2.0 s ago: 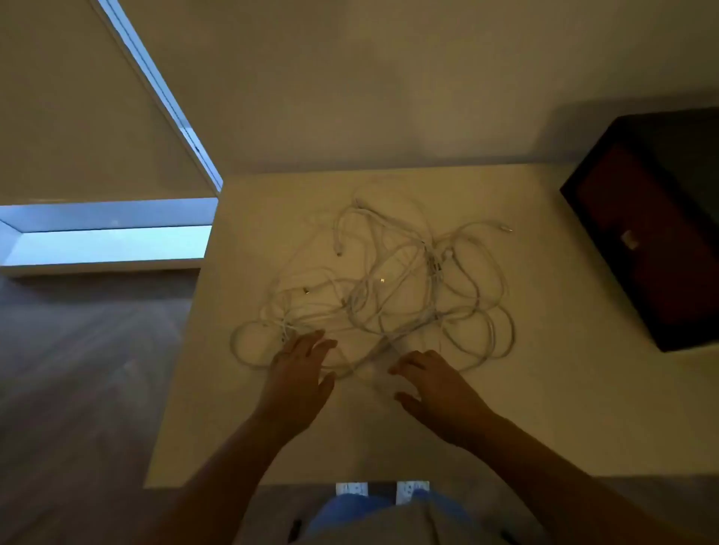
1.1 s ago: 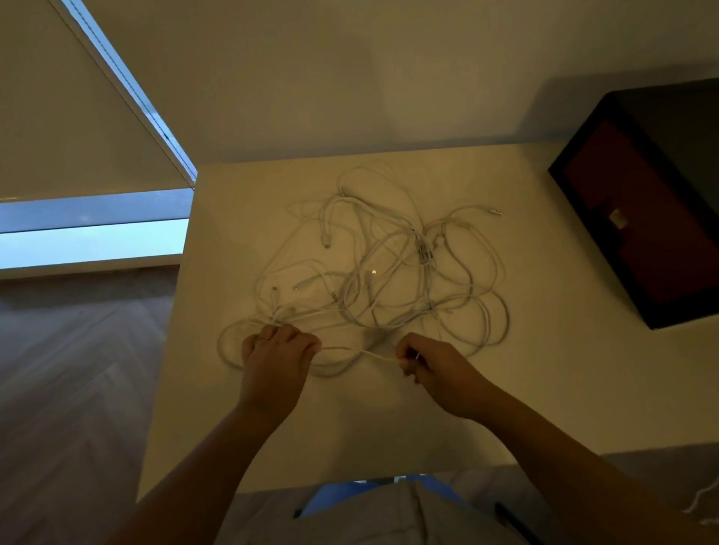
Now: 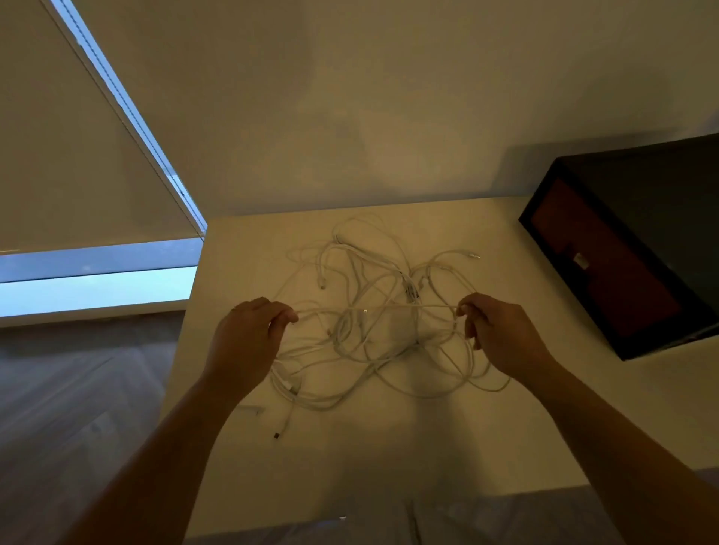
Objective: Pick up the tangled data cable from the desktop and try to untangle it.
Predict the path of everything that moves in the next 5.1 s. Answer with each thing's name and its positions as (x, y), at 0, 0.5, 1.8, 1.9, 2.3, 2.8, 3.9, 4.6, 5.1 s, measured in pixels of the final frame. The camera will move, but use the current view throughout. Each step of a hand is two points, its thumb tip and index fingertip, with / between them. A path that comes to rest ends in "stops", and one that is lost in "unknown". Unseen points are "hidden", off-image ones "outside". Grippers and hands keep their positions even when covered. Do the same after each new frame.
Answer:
thin white USB cable: (376, 308) (366, 312) (375, 315) (376, 316) (381, 314) (390, 319) (383, 314) (360, 317) (375, 312)
left hand: (286, 311)/(294, 319) (347, 309)/(348, 308) (370, 289)/(378, 283) (372, 291)/(372, 290) (376, 288)/(383, 288) (367, 273)/(373, 278) (297, 229)/(313, 227) (327, 227)/(345, 236) (335, 236)/(357, 256)
right hand: (471, 307)/(457, 318) (388, 323)/(369, 329) (379, 326)/(378, 350) (379, 326)/(378, 350) (386, 315)/(388, 345) (406, 325)/(407, 350) (462, 349)/(461, 360) (435, 365)/(425, 330) (378, 317)/(385, 349)

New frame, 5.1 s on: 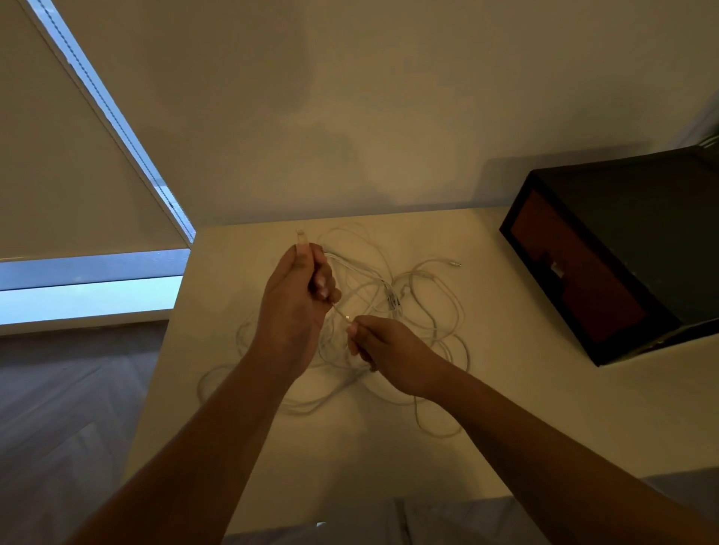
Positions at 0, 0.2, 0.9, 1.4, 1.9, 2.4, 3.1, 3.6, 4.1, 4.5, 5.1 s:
thin white USB cable: (343, 317) (345, 314) (343, 285) (349, 293) (349, 295) (315, 334) (343, 327) (396, 332) (404, 329) (388, 327) (366, 325)
left hand: (304, 244)/(323, 262) (318, 252)/(335, 254) (335, 260)/(346, 257) (298, 242)/(309, 242) (259, 223)/(269, 220) (298, 228)/(313, 226) (242, 222)/(258, 228) (380, 316)/(358, 273) (381, 325)/(395, 338) (348, 316)/(360, 329) (293, 320)/(299, 328)
right hand: (348, 322)/(354, 353) (352, 325)/(362, 356) (344, 289)/(345, 320) (383, 316)/(390, 351) (414, 334)/(424, 366) (356, 351)/(359, 355) (422, 356)/(420, 373) (423, 336)/(419, 356) (419, 322)/(411, 332) (423, 325)/(419, 341) (442, 320)/(436, 335)

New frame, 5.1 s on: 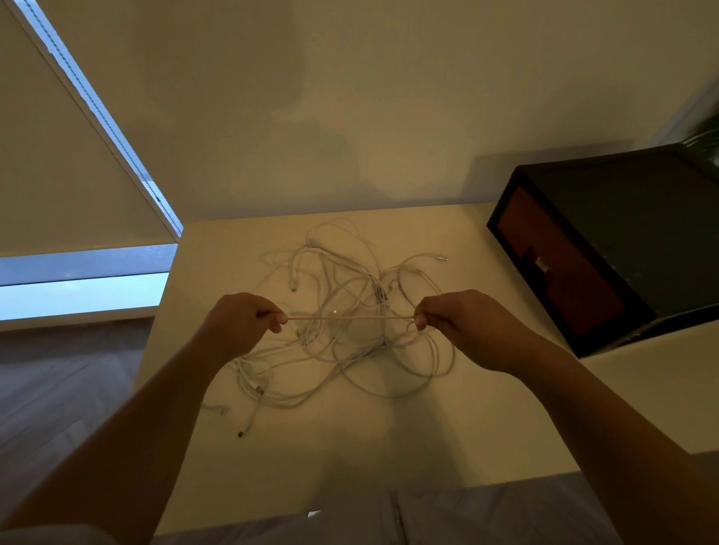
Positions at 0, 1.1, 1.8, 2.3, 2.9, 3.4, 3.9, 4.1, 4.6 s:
thin white USB cable: (351, 318) (396, 303) (368, 267) (374, 270) (410, 250) (368, 228) (352, 172) (360, 180) (370, 206)
thick light grey cable: (373, 351) (373, 351) (373, 351) (373, 351) (409, 326) (391, 318) (375, 320) (353, 319) (353, 319)
left hand: (278, 314)/(284, 322) (381, 296)/(382, 320) (303, 247)/(315, 267) (308, 274)/(310, 289) (393, 216)/(399, 243) (325, 168)/(337, 195) (259, 136)/(277, 165) (289, 178)/(300, 201) (301, 194)/(312, 216)
right hand: (424, 312)/(418, 327) (414, 300)/(409, 318) (427, 281)/(418, 298) (453, 258)/(442, 274) (414, 282)/(405, 292) (411, 294)/(405, 305) (420, 281)/(413, 291) (448, 247)/(428, 259) (459, 261)/(440, 261)

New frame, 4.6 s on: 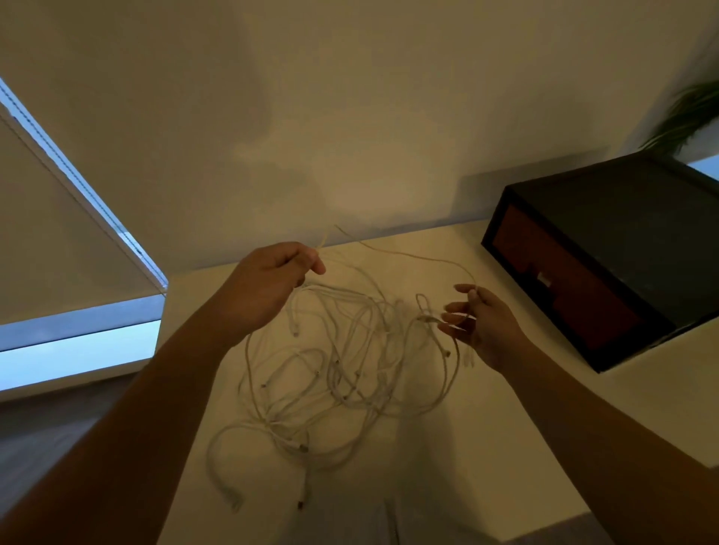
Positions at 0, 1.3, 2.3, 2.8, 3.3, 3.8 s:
thin white USB cable: (376, 248) (338, 268) (341, 282) (343, 283) (362, 293) (387, 287)
left hand: (308, 248)/(322, 271) (309, 267)/(326, 288) (316, 271)/(320, 278) (278, 274)/(283, 290) (273, 298)/(279, 308) (375, 290)/(382, 303)
right hand: (470, 292)/(450, 293) (358, 262)/(357, 276) (358, 281)/(375, 299) (403, 276)/(420, 294) (446, 276)/(448, 300) (402, 280)/(400, 299)

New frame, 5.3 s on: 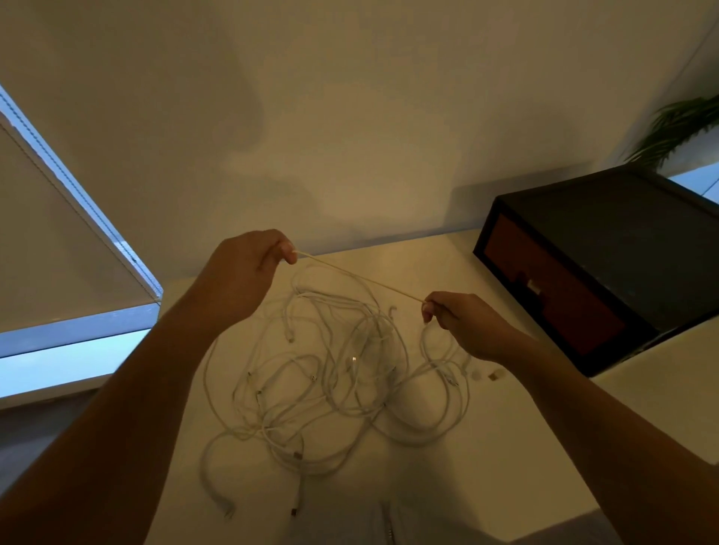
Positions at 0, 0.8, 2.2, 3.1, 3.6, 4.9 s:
thin white USB cable: (359, 278) (375, 295) (393, 293) (389, 298) (378, 294) (411, 302)
left hand: (282, 241)/(290, 261) (355, 275)/(353, 296) (374, 285)/(367, 306) (374, 292)/(365, 310) (329, 260)/(323, 281) (387, 299)/(403, 311)
right hand: (432, 302)/(427, 322) (399, 303)/(393, 322) (413, 290)/(412, 307) (408, 296)/(406, 320) (430, 317)/(427, 340) (433, 292)/(423, 294)

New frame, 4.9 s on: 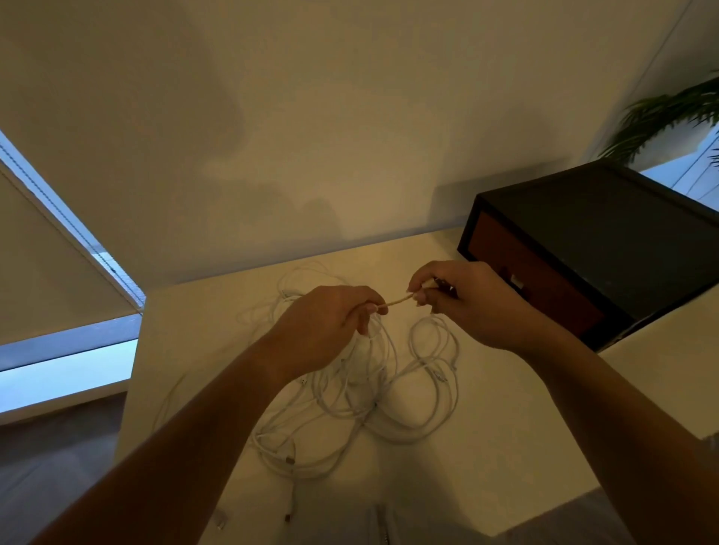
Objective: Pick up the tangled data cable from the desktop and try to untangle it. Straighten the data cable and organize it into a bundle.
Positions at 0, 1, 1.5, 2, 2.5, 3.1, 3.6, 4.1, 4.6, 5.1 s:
thin white USB cable: (397, 301) (384, 276) (356, 299) (276, 292) (282, 301) (285, 304) (266, 294) (296, 282) (288, 277) (339, 346)
thick light grey cable: (373, 402) (373, 402) (373, 402) (373, 402) (373, 385) (376, 344) (362, 308) (351, 315) (363, 342) (375, 300)
left hand: (372, 299)/(389, 310) (371, 273)/(382, 295) (348, 296)/(355, 311) (277, 277)/(289, 294) (284, 291)/(297, 308) (286, 296)/(300, 312) (309, 294)/(283, 292) (303, 272)/(313, 292) (297, 265)/(311, 271) (365, 352)/(366, 346)
right hand: (418, 290)/(408, 292) (400, 265)/(392, 263) (358, 296)/(354, 291) (376, 371)/(376, 364) (389, 382)/(383, 372) (383, 335)/(375, 324) (371, 297)/(352, 291) (360, 332)/(362, 327) (376, 383)/(357, 384) (394, 273)/(381, 272)

